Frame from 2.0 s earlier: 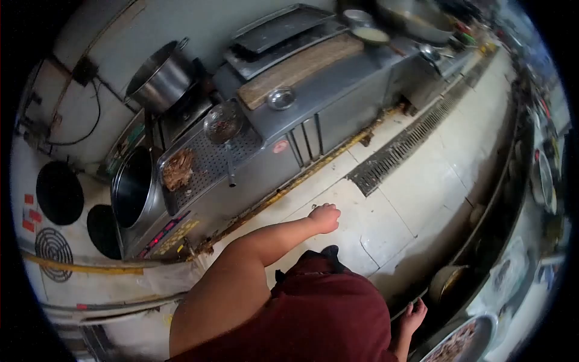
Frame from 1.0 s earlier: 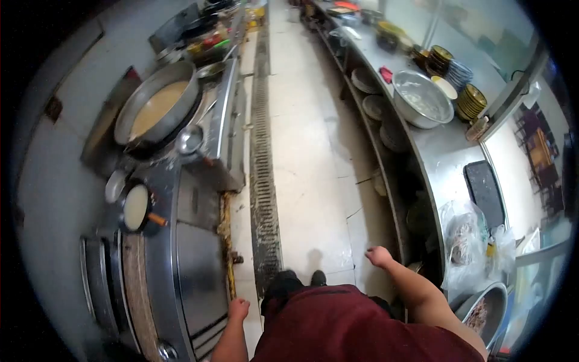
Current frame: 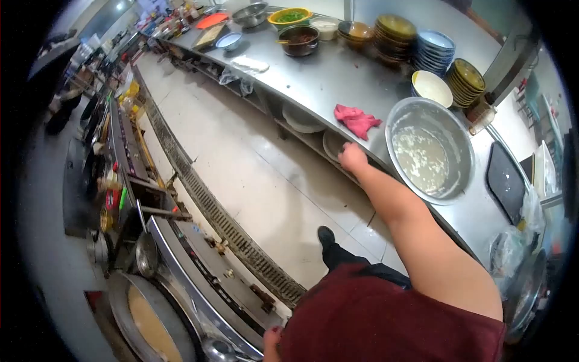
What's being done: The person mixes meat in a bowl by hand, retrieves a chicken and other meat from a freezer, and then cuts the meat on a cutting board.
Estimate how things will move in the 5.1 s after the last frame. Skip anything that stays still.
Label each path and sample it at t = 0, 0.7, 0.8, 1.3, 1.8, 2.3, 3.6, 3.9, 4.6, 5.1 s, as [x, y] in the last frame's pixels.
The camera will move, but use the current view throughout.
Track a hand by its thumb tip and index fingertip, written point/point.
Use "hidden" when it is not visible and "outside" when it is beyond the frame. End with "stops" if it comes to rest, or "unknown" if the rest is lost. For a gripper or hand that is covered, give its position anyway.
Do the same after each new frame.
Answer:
pink cloth: [356, 120] [359, 229] [380, 258] [417, 342] outside outside hidden hidden hidden hidden
left hand: [279, 327]/[275, 328] [266, 282]/[262, 278] [269, 284]/[265, 280] [334, 294]/[331, 286] [434, 337]/[435, 330] [489, 357]/[490, 355] [521, 321]/[524, 316] unknown
right hand: [343, 157]/[347, 151] [365, 221]/[366, 227] [393, 252]/[391, 258] [433, 342]/[430, 336] outside outside unknown

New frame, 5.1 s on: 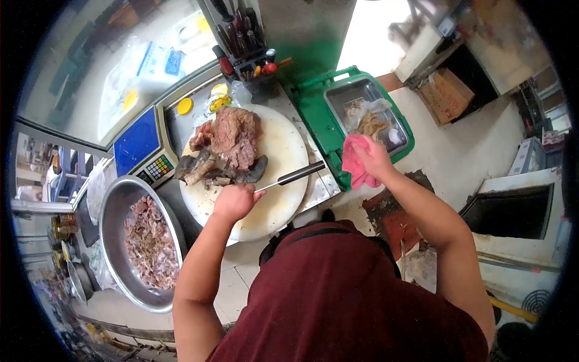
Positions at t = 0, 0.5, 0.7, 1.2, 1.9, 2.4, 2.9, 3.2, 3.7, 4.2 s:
pink cloth: [358, 163] [306, 180] [323, 177] [351, 144] [334, 105] stops
black-handled cleaver: [273, 185] [274, 188] [275, 186] [275, 184] [263, 193] [293, 192] [293, 203] [282, 196] stops
dark wedge-shaped meat piece: [217, 181] [217, 181] [217, 181] [217, 181] [217, 181] [217, 181] [217, 181] [217, 181] [226, 199] [236, 212]
pale strip of meat: [200, 169] [200, 169] [200, 169] [200, 169] [200, 169] [193, 176] [199, 189] stops
left hand: [263, 192]/[247, 198] [268, 194]/[250, 198] [268, 194]/[251, 199] [267, 193]/[250, 198] [270, 200]/[255, 202] [222, 184]/[219, 176] [230, 218]/[231, 211] [246, 230]/[241, 220] [238, 210]/[221, 201] [232, 214]/[215, 202]
right hand: [345, 153]/[344, 150] [308, 181]/[307, 174] [318, 172]/[317, 166] [352, 123]/[346, 116] [297, 196]/[285, 181] [335, 200]/[327, 190] [336, 215]/[329, 204] [321, 212]/[317, 200] stops

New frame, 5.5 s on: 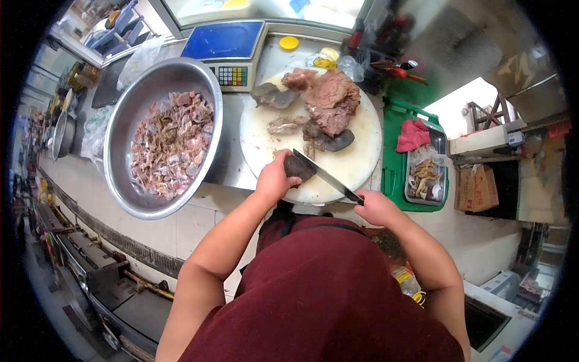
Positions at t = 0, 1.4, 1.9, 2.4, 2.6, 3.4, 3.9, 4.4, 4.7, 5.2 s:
black-handled cleaver: [327, 177] [345, 183] [347, 188] [338, 182] [339, 185] [330, 182] [332, 185] [365, 189] [360, 187] [285, 156]
dark wedge-shaped meat piece: [299, 167] [280, 134] [280, 134] [280, 134] [280, 134] [280, 134] [280, 134] [280, 134] [280, 134] [284, 139]
small brown meat offcut: hidden [320, 172] [319, 173] [317, 176] [317, 175] [320, 174] [322, 174] [338, 170] [329, 167] hidden
left hand: [298, 182]/[289, 156] [313, 179]/[317, 172] [322, 185]/[323, 178] [321, 184]/[321, 177] [322, 184]/[322, 177] [314, 187]/[318, 180] [312, 188]/[314, 178] [338, 182]/[335, 159] [336, 176]/[324, 157] [161, 147]/[146, 143]
right hand: [357, 210]/[356, 200] [373, 211]/[373, 214] [373, 209]/[372, 211] [362, 204]/[363, 205] [362, 206]/[364, 208] [353, 201]/[354, 205] [359, 206]/[358, 210] [388, 201]/[388, 229] [384, 204]/[380, 223] [332, 182]/[332, 198]

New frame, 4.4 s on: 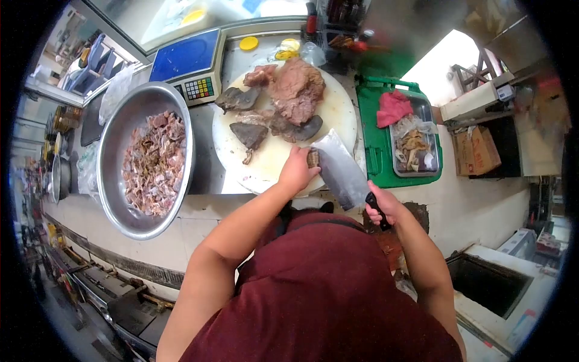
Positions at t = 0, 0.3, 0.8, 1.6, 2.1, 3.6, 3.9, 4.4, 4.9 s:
black-handled cleaver: [344, 172] [336, 171] [246, 155] [313, 168] [297, 165] [282, 157] [289, 167] [280, 164] [274, 164]
dark wedge-shaped meat piece: [249, 135] [249, 135] [254, 139] [263, 145] [259, 164] [265, 164] [266, 166] [267, 167] hidden
small brown meat offcut: [313, 158] [300, 157] hidden hidden hidden hidden hidden hidden hidden
left hand: [316, 170]/[308, 148] [309, 164]/[293, 148] [139, 171]/[128, 170] [263, 155]/[260, 131] [264, 175]/[249, 162] [256, 171]/[264, 158] [258, 174]/[265, 160] [257, 177]/[265, 161] unknown
right hand: [371, 181]/[376, 210] [364, 184]/[364, 205] [294, 172]/[300, 188] [350, 193]/[353, 201] [329, 184]/[336, 196] [308, 172]/[315, 176] [310, 179]/[319, 181] [306, 178]/[316, 181] [301, 176]/[313, 180]

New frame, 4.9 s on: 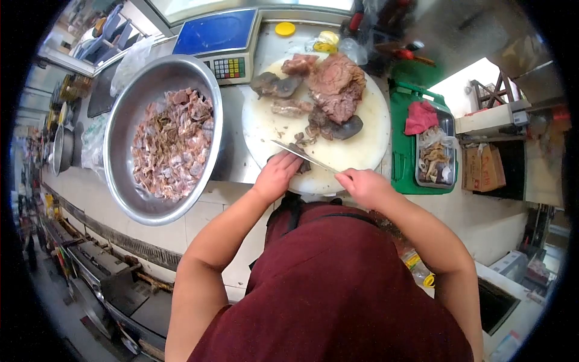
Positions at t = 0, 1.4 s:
black-handled cleaver: [312, 160] [327, 172]
right hand: [341, 177]/[348, 181] [361, 194]/[363, 194]

